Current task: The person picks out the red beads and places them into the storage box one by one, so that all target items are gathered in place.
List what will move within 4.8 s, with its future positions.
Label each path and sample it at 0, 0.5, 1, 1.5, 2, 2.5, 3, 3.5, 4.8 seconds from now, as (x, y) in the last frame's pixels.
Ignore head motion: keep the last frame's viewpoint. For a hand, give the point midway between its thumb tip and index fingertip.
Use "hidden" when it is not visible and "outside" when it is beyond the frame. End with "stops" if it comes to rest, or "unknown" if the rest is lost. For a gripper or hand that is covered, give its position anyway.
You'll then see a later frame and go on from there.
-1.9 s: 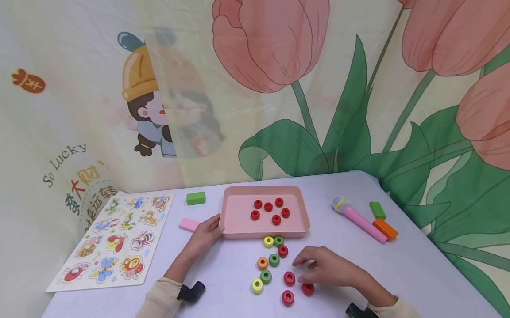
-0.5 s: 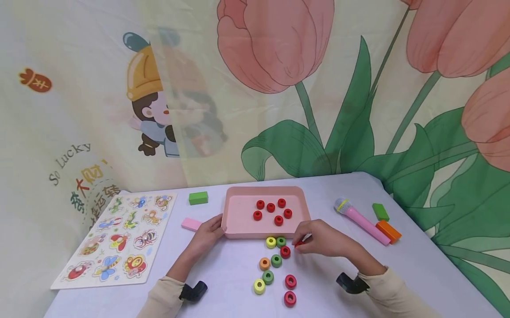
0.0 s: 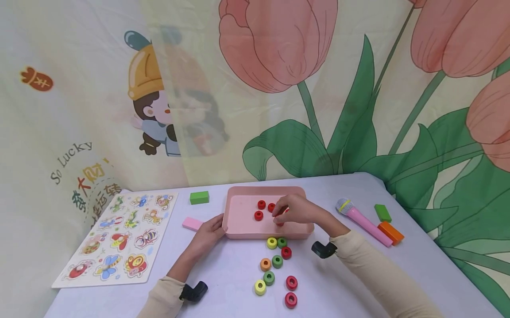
red bead: (286, 253) (286, 253) (286, 253) (286, 253) (286, 253) (286, 253) (286, 253) (286, 253) (283, 225)
right hand: (272, 221) (261, 220) (262, 224) (262, 222) (271, 222) (279, 242) (283, 254) (281, 257) (280, 230)

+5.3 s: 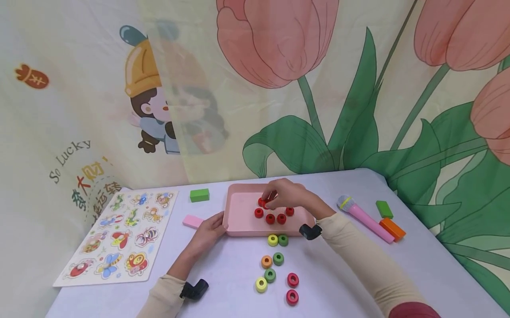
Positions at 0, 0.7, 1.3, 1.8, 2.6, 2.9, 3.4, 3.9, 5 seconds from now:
red bead: (266, 202) (249, 196) stops
red bead: (292, 280) (292, 280) (292, 280) (292, 280) (292, 280) (292, 280) (292, 280) (291, 280) (277, 214)
right hand: (263, 206) (245, 197) (243, 201) (244, 198) (264, 216) (276, 244) (287, 279) (287, 285) (274, 216)

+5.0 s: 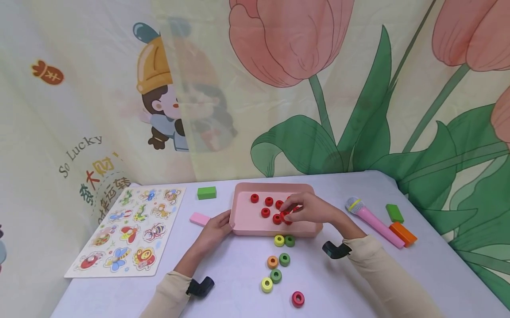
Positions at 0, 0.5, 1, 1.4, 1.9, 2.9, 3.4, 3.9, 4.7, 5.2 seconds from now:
red bead: (284, 215) (277, 209) (261, 202) (252, 205) stops
right hand: (282, 216) (275, 209) (258, 202) (249, 205) (246, 207) (247, 207) (252, 210) (267, 226) (290, 294) (293, 305)

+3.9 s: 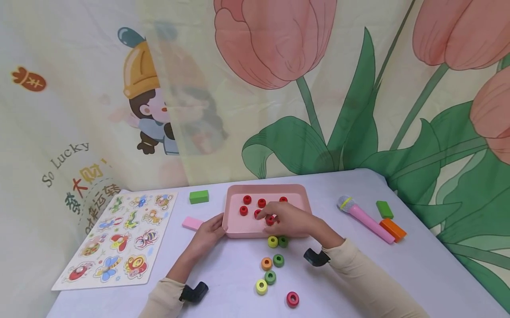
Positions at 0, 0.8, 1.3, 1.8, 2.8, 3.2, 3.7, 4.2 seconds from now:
red bead: (292, 299) (292, 299) (292, 300) (292, 300) (281, 204) (274, 190) (271, 194) (272, 196)
right hand: (260, 228) (284, 295) (286, 305) (286, 305) (279, 206) (272, 190) (266, 196) (267, 197)

